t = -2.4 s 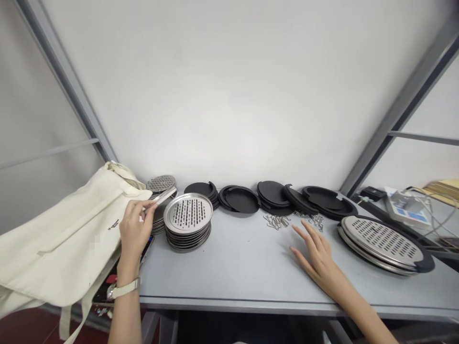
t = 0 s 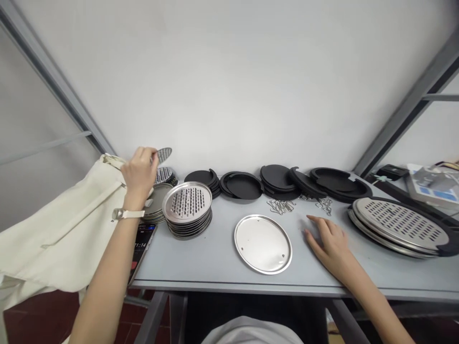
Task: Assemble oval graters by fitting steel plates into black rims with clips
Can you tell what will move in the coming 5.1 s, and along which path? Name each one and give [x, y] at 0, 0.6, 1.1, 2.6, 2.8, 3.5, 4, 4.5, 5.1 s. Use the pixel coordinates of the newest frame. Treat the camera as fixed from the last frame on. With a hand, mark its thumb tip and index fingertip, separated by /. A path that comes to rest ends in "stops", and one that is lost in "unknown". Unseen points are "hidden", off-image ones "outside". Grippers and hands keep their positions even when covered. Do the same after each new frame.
perforated steel grater disc: [162, 155] [267, 244] [260, 243] [257, 240] [258, 241] [260, 242] [265, 249] stops
left hand: [157, 154]/[157, 152] [270, 268]/[276, 272] [239, 239]/[239, 234] [234, 248]/[240, 248] [233, 249]/[240, 248] [239, 262]/[246, 261] [242, 262]/[245, 262] [260, 276]/[248, 263] [259, 275]/[249, 253]
right hand: [308, 231]/[307, 219] [313, 232]/[306, 224] [273, 248]/[261, 233] [269, 246]/[256, 227] [281, 237]/[270, 224] [282, 242]/[282, 233] [264, 216]/[256, 214] [262, 232]/[255, 232] [262, 235]/[252, 226]

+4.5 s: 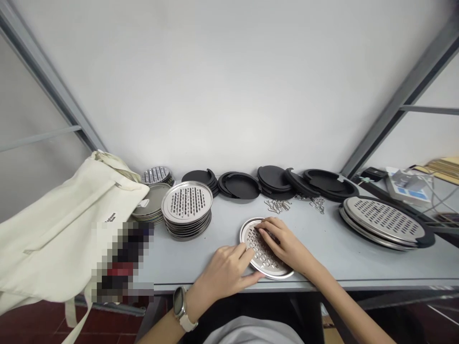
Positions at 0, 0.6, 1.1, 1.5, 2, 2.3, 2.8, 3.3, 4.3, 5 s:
round steel rimmed plate: [267, 248] [266, 248] [270, 245] [286, 238] [302, 237] [289, 243] [268, 250] [267, 251] [271, 252] [273, 254]
perforated steel grater disc: [266, 247] [266, 248] [270, 244] [286, 235] [287, 236] [288, 237] [267, 250] [266, 251] [271, 251] [273, 252]
left hand: [262, 275]/[249, 263] [261, 274]/[251, 253] [253, 255]/[250, 249] [278, 233]/[275, 221] [305, 225]/[300, 219] [278, 241]/[279, 234] [245, 247]/[257, 237] [246, 250]/[255, 239] [246, 251]/[254, 232] [244, 252]/[253, 233]
right hand: [263, 231]/[256, 232] [263, 234]/[253, 225] [271, 228]/[263, 223] [284, 217]/[276, 213] [291, 217]/[283, 214] [280, 221]/[271, 218] [266, 235]/[254, 226] [265, 234]/[255, 228] [253, 221]/[258, 229] [251, 228]/[259, 226]

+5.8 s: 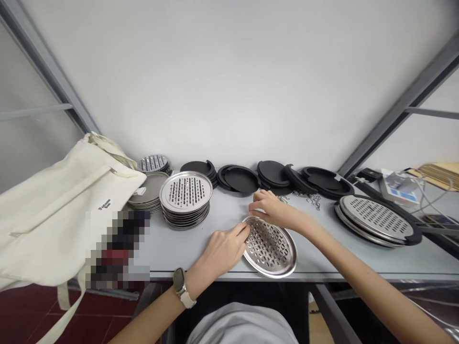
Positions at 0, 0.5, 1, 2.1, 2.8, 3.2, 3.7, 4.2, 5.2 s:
left hand: [242, 241]/[251, 229] [242, 241]/[251, 230] [243, 240]/[252, 229] [243, 241]/[253, 227] [241, 242]/[253, 229] [240, 241]/[252, 229] [240, 237]/[247, 219] [240, 236]/[241, 217] [240, 236]/[242, 218]
right hand: [253, 212]/[254, 216] [264, 223]/[255, 224] [262, 225]/[256, 225] [262, 227]/[255, 224] [283, 210]/[279, 210] [284, 210]/[280, 206] [278, 216]/[277, 217] [277, 263]/[269, 218] [272, 268]/[265, 216]

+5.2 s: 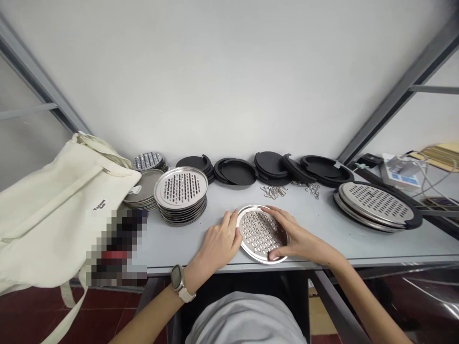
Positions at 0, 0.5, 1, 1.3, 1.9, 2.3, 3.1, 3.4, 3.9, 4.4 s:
round steel rimmed plate: [263, 234] [262, 234] [262, 234] [262, 234] [262, 234] [262, 234] [262, 234] [263, 234] [261, 234] [247, 222]
perforated steel grater disc: [262, 233] [261, 233] [262, 233] [261, 233] [261, 233] [261, 234] [260, 233] [262, 233] [260, 232] [247, 221]
left hand: [237, 229]/[239, 211] [239, 230]/[241, 213] [236, 228]/[240, 212] [237, 228]/[240, 212] [237, 229]/[240, 212] [237, 228]/[240, 212] [235, 230]/[239, 213] [235, 229]/[239, 214] [233, 226]/[237, 217] [223, 216]/[223, 215]
right hand: [270, 259]/[262, 208] [267, 256]/[260, 211] [272, 256]/[261, 221] [271, 255]/[272, 251] [271, 250]/[272, 250] [271, 248]/[274, 254] [271, 245]/[273, 253] [273, 242]/[274, 246] [280, 217]/[277, 210] [264, 205]/[262, 206]

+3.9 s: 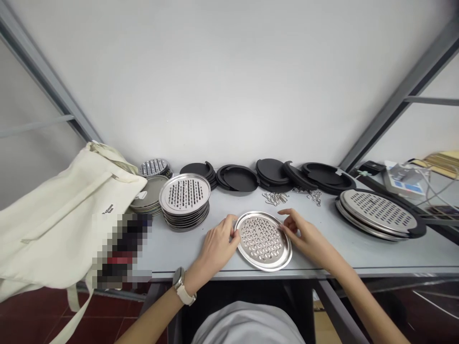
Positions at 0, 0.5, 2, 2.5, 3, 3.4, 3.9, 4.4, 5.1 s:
round steel rimmed plate: [263, 241] [249, 228] [273, 202] [250, 228] [247, 233] stops
perforated steel grater disc: [262, 239] [249, 227] [272, 201] [249, 227] [247, 232] [247, 233] [247, 233] stops
round steel rimmed plate: hidden hidden [211, 246] [131, 182] [147, 186] stops
cream canvas bag: [61, 222] [61, 222] [61, 222] [61, 222] [61, 222] [41, 218] [32, 230] [58, 219] [58, 219]
left hand: [235, 232]/[239, 223] [225, 222]/[226, 221] [192, 230]/[189, 235] [112, 186]/[108, 187] [126, 201]/[121, 200] [107, 198]/[99, 196] [86, 189]/[80, 188] [164, 190]/[158, 198] [158, 189]/[155, 192]
right hand: [281, 224]/[278, 217] [266, 212]/[264, 213] [293, 204]/[296, 211] [271, 218]/[277, 224] [270, 225]/[273, 228] stops

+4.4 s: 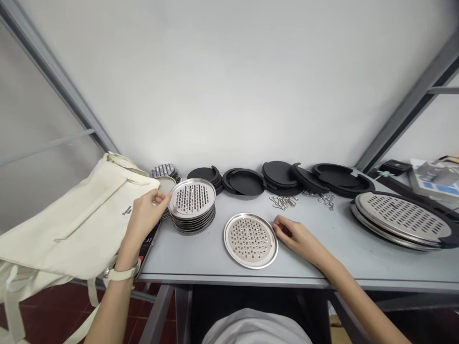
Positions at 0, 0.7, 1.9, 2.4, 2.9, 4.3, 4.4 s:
cream canvas bag: [80, 222] [80, 222] hidden hidden [58, 224] [81, 221] [81, 221]

